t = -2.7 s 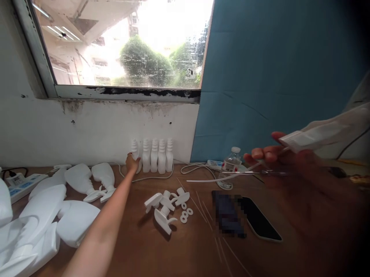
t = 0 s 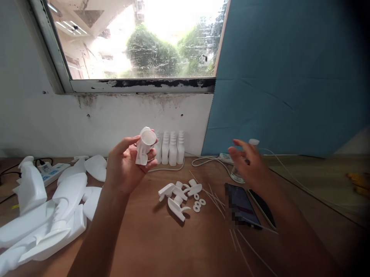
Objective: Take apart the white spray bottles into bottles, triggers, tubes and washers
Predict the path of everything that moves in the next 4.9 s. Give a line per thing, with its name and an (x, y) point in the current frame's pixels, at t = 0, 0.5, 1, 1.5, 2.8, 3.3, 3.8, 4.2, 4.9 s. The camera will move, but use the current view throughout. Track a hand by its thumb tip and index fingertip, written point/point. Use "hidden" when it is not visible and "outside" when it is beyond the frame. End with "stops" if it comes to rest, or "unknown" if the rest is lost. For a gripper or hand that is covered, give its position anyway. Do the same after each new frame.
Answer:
white spray trigger: (145, 145) (169, 162) (175, 162) (176, 161) (172, 164) (172, 162) (173, 164) (173, 163) (175, 166)
clear-handled screwdriver: (245, 161) (244, 178) (226, 188) (221, 199) (211, 199) (207, 202) (213, 202) (208, 200) (221, 197)
left hand: (140, 137)/(149, 135) (174, 146)/(174, 154) (182, 155)/(179, 159) (183, 155)/(179, 153) (175, 152)/(174, 160) (174, 151)/(173, 163) (175, 153)/(174, 164) (175, 153)/(171, 164) (178, 154)/(172, 164)
right hand: (229, 147)/(228, 144) (242, 166)/(231, 169) (215, 179)/(210, 184) (208, 189)/(201, 192) (202, 194)/(192, 184) (199, 199)/(188, 185) (201, 197)/(192, 185) (198, 197)/(189, 185) (207, 192)/(197, 184)

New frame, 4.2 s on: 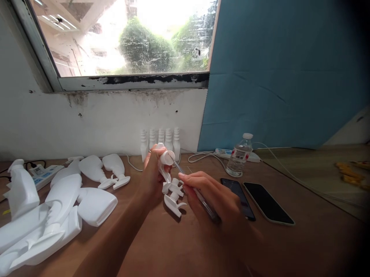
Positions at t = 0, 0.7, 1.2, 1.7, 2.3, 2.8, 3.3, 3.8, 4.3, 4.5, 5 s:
white spray trigger: (165, 160) (167, 163) (176, 169) (180, 176) (180, 177) (182, 175) (182, 174) (179, 169) (178, 170) (180, 172) (183, 174)
clear-handled screwdriver: (199, 196) (212, 193) (221, 207) (233, 211) (235, 210) (240, 215) (234, 220) (229, 207) (228, 205) (236, 206) (234, 212)
left hand: (167, 150)/(163, 161) (170, 151)/(165, 161) (179, 158)/(175, 169) (187, 164)/(179, 172) (189, 167)/(180, 172) (189, 163)/(181, 172) (188, 162)/(181, 172) (183, 157)/(178, 169) (183, 159)/(176, 169) (185, 160)/(179, 170) (188, 163)/(181, 173)
right hand: (190, 193)/(179, 181) (199, 188)/(187, 181) (208, 195)/(196, 196) (217, 199)/(209, 206) (220, 197)/(210, 207) (224, 200)/(209, 207) (216, 206)/(207, 212) (213, 194)/(204, 199) (213, 194)/(205, 201) (219, 192)/(209, 199) (217, 202)/(209, 208)

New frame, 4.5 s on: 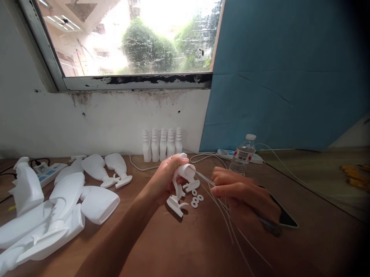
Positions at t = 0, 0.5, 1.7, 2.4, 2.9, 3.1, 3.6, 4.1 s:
white spray trigger: (183, 172) (185, 173) (187, 179) (184, 178) (183, 181) (183, 178) (184, 176) (165, 166)
clear-handled screwdriver: (240, 205) (237, 212) (243, 216) (244, 213) (243, 188) (234, 181) (222, 174) (211, 169)
left hand: (188, 160)/(182, 170) (190, 163)/(184, 173) (193, 167)/(187, 175) (193, 173)/(185, 176) (193, 170)/(184, 177) (192, 169)/(183, 178) (192, 166)/(184, 176) (173, 165)/(164, 169)
right hand: (222, 192)/(212, 199) (220, 201)/(212, 207) (228, 203)/(217, 212) (229, 199)/(226, 218) (236, 178)/(232, 195) (240, 171)/(236, 185) (222, 167)/(221, 175) (209, 164)/(211, 169)

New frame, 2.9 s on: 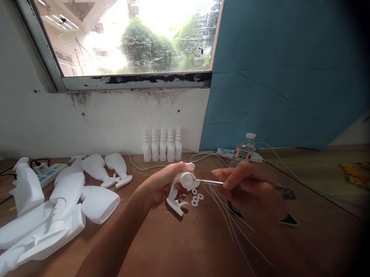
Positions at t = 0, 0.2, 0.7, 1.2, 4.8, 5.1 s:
white spray trigger: (183, 180) (183, 178) (183, 176) (165, 165) (168, 188) (168, 188)
clear-handled screwdriver: (243, 187) (234, 179) (222, 173) (211, 168) (265, 163) (258, 153)
white plastic bottle: (116, 164) (116, 164) (116, 164) (116, 164) (205, 223) (199, 211)
white spray trigger: (123, 181) (123, 181) (123, 181) (123, 181) (237, 150) (224, 141)
left hand: (193, 169)/(184, 177) (192, 168)/(183, 177) (192, 165)/(184, 175) (173, 165)/(164, 169) (238, 224)/(216, 189) (228, 205)/(211, 183)
right hand: (236, 177)/(233, 194) (240, 169)/(236, 183) (222, 166)/(221, 174) (209, 163)/(211, 168) (242, 181)/(225, 157) (229, 155)/(217, 147)

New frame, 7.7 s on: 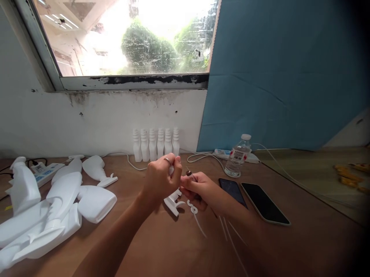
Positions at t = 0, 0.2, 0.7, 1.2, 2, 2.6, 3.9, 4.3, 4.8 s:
clear-handled screwdriver: (190, 175) (193, 181) (238, 186) (226, 188) (205, 192) (204, 197) (200, 191) (196, 193) (201, 191)
white spray trigger: (172, 168) (170, 173) (116, 160) (136, 166) (165, 175) (168, 177) (159, 170) (159, 171) (163, 174)
thin translucent dip tube: (198, 221) (206, 204) (226, 167) (208, 229) stops
small white washer: hidden hidden (118, 158) (137, 166) (167, 173) hidden (159, 168) (159, 167) (165, 171)
left hand: (178, 160)/(170, 173) (176, 163)/(169, 176) (110, 134)/(112, 147) (139, 140)/(137, 155) (175, 155)/(165, 166) (178, 158)/(167, 167) (168, 152)/(162, 162) (169, 154)/(164, 167) (172, 156)/(167, 166)
right hand: (177, 177)/(190, 195) (170, 184)/(195, 198) (217, 193)/(232, 208) unknown

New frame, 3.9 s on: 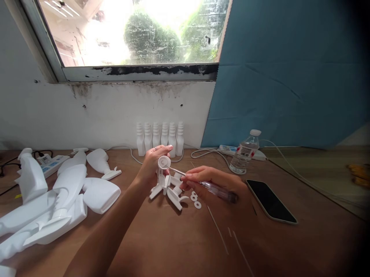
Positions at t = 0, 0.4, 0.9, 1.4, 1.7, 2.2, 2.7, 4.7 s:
white spray trigger: (167, 182) (167, 182) (167, 182) (167, 182) (167, 182) (167, 182) (164, 176) (160, 177)
clear-handled screwdriver: (211, 187) (207, 189) (212, 187) (227, 174) (212, 191) (213, 191) (214, 189) (210, 172)
white spray trigger: (164, 165) (164, 165) (168, 168) (158, 177) (156, 179) (154, 182) (151, 185) (142, 171)
thin translucent dip tube: (217, 228) (217, 228) (217, 228) (217, 228) (217, 228) (226, 226) (233, 225) (229, 218)
small white washer: (164, 162) (164, 161) (170, 165) (182, 175) (189, 182) (201, 192) stops
white spray bottle with trigger: (99, 162) (99, 162) (99, 162) (99, 162) (99, 162) (99, 162) (99, 162) (120, 154)
left hand: (174, 145)/(168, 156) (175, 148)/(170, 161) (178, 150)/(173, 161) (166, 165)/(160, 170) (159, 174)/(159, 174) (164, 179)/(161, 178) (164, 176)/(160, 177) (119, 134)/(111, 126)
right hand: (192, 184)/(187, 183) (190, 187)/(182, 185) (196, 184)/(190, 180) (205, 170)/(209, 177) (205, 198)/(205, 204) (214, 202)/(213, 206) (215, 199)/(215, 203) (197, 169)/(200, 178)

